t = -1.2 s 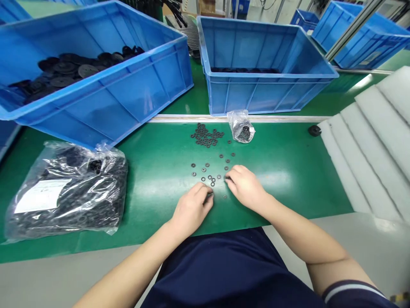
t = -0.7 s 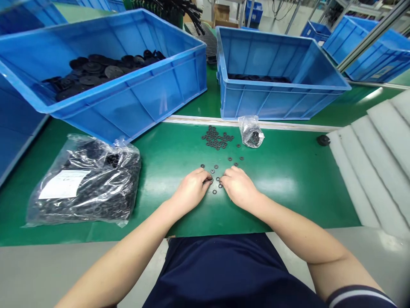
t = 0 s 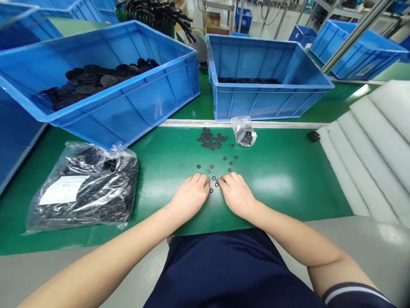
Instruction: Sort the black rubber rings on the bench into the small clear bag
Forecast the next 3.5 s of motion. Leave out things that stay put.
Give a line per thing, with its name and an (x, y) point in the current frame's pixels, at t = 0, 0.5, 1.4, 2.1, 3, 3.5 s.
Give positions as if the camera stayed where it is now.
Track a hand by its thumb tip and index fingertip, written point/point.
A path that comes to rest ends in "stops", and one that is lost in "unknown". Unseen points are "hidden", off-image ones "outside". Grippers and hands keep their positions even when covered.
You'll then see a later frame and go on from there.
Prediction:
small bunch of black rubber rings: (191, 190) (173, 205) (226, 200) (224, 192) (211, 191) (213, 191)
small bunch of black rubber rings: (219, 180) (229, 194) (252, 142) (249, 138) hidden hidden
left hand: (207, 187)/(208, 185) (179, 202)/(183, 197) (224, 201)/(224, 195) (224, 191)/(224, 194) (212, 190)/(212, 190) (213, 190)/(213, 191)
right hand: (224, 186)/(218, 182) (228, 196)/(226, 195) (251, 145)/(251, 140) (251, 142)/(250, 141) (238, 171)/(236, 171) (216, 186)/(215, 186)

